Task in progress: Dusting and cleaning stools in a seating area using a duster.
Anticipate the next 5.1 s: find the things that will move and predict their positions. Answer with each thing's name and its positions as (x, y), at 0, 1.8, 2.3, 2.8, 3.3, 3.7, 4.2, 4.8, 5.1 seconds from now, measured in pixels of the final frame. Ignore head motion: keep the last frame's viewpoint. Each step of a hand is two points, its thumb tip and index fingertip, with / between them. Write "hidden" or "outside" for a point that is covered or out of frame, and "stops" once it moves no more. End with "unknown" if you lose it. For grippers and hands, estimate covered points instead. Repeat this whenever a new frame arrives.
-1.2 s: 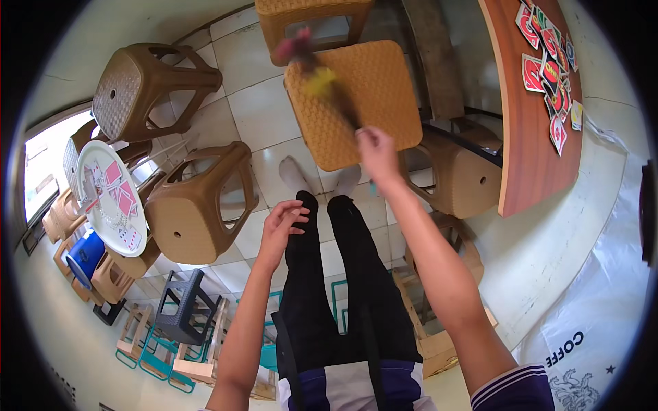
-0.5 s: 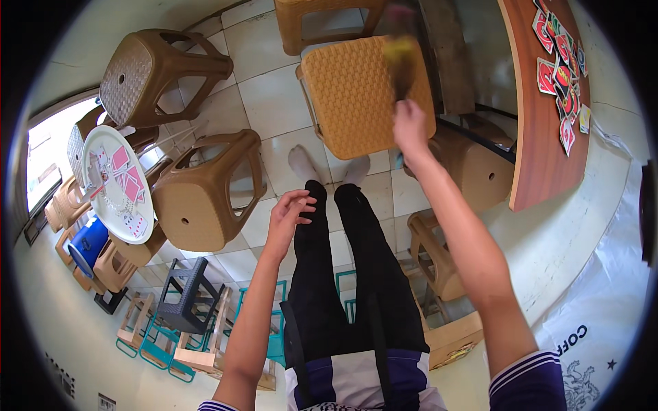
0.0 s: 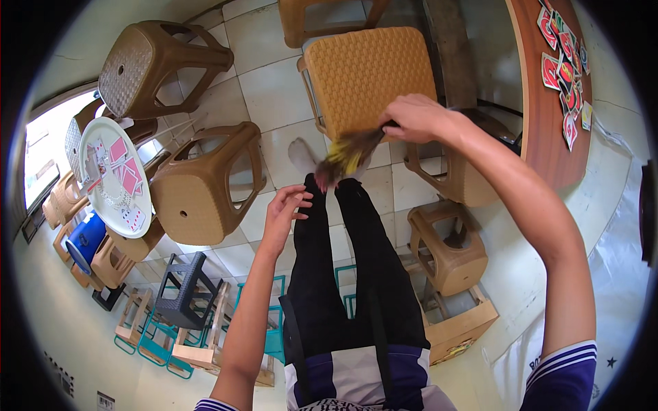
yellow, pink and brown feather duster: (350, 153) (351, 149) (346, 127) (343, 78) (367, 112) (343, 126) (342, 137) (316, 174) (415, 143)
right hand: (389, 123)/(385, 116) (389, 118)/(389, 110) (389, 112)/(389, 104) (386, 107)/(387, 98) (385, 154)/(388, 152) (373, 159)/(373, 161) (370, 173)/(372, 176) (363, 184)/(367, 181) (389, 172)/(383, 178)

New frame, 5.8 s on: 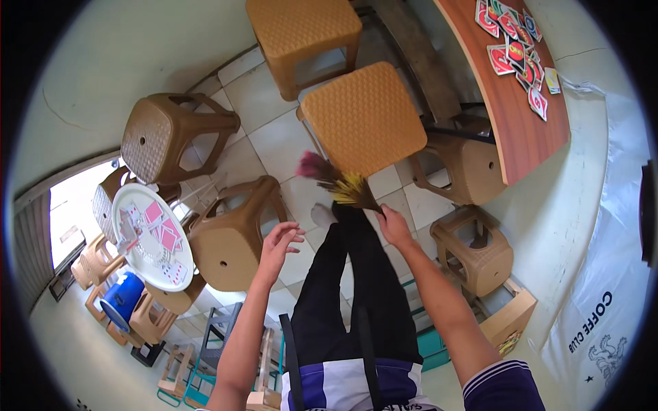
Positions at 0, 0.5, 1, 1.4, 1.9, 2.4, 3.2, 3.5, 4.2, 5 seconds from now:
yellow, pink and brown feather duster: (347, 188) (349, 147) (347, 70) (253, 31) (282, 43) (305, 55) (264, 33) (298, 42) outside (347, 33)
left hand: (293, 231)/(298, 225) (274, 184)/(283, 180) (249, 103)/(261, 107) (188, 74)/(198, 77) (212, 66)/(222, 70) (215, 34)/(224, 38) (209, 20)/(216, 27) (211, 23)/(216, 31) (205, 32)/(211, 38) unknown
right hand: (378, 212)/(383, 209) (357, 186)/(361, 191) (326, 112)/(318, 121) (246, 57)/(246, 68) (250, 66)/(249, 80) (265, 70)/(260, 80) (243, 58)/(239, 68) (255, 52)/(250, 61) (268, 8)/(262, 13) (309, 32)/(303, 30)

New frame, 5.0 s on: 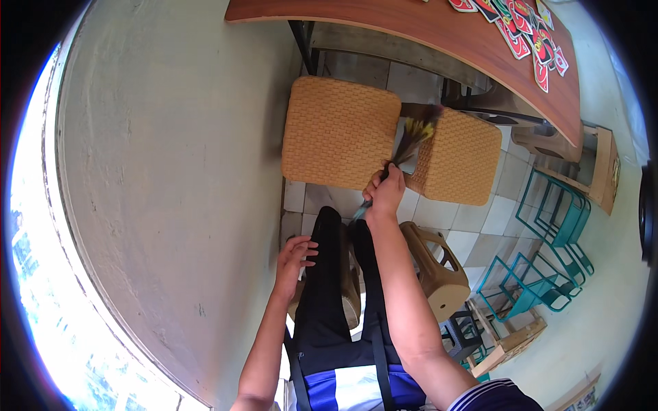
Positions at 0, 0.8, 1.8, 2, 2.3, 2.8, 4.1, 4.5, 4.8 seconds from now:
yellow, pink and brown feather duster: (413, 136) (304, 121) (309, 175) (325, 123) (314, 165) (313, 182) (313, 170) (361, 189) (298, 156)
right hand: (387, 163)/(378, 164) (347, 163)/(347, 168) (355, 187)/(355, 184) (365, 148)/(364, 145) (363, 167)/(361, 165) (361, 166)/(356, 159) (353, 159)/(344, 146) (384, 173)/(373, 169) (351, 155)/(336, 149)

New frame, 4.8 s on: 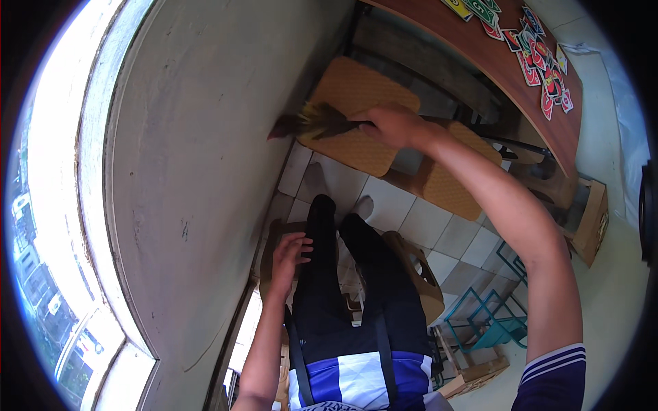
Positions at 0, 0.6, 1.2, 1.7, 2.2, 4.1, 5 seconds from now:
yellow, pink and brown feather duster: (321, 121) (335, 129) (332, 123) (311, 115) (360, 160) (382, 137) (403, 117)
right hand: (370, 132)/(357, 125) (379, 124)/(371, 122) (377, 119)/(365, 112) (357, 122)/(352, 113) (385, 146)/(386, 145) (389, 178)/(391, 175) (399, 160)/(398, 159)

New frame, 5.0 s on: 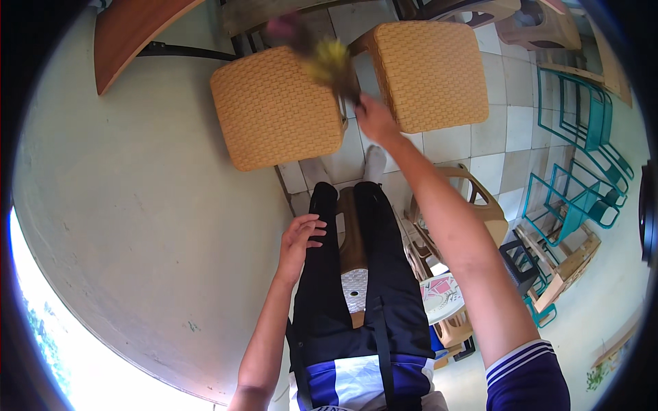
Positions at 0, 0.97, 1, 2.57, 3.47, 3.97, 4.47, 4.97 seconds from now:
yellow, pink and brown feather duster: (329, 63) (319, 163) (319, 158) (533, 218) (560, 261) (588, 254) (577, 269) (566, 284)
right hand: (358, 108)/(358, 106) (363, 175)/(361, 168) (363, 171)/(362, 164) (505, 279)/(493, 282) (537, 289)/(527, 288) (573, 277)/(565, 272) (563, 289)/(560, 279) (559, 288)/(557, 282)

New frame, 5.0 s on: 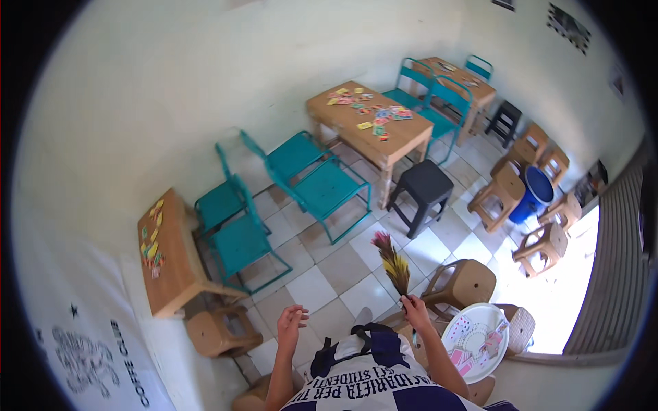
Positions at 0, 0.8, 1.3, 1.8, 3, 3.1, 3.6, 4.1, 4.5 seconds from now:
yellow, pink and brown feather duster: (395, 267) (452, 299) (420, 337) (355, 348) (391, 389) (400, 391) (414, 407) outside outside
left hand: (299, 312)/(301, 308) (404, 224)/(407, 227) (443, 233)/(443, 238) (432, 265)/(431, 270) (407, 301)/(408, 305) (414, 303)/(414, 306) (423, 319)/(423, 323) (427, 391)/(428, 392) (440, 402)/(440, 402)
right hand: (404, 297)/(401, 302) (430, 316)/(423, 321) (391, 327)/(383, 326) (336, 326)/(330, 321) (352, 384)/(356, 383) (357, 385)/(364, 386) (373, 406)/(381, 410) outside outside

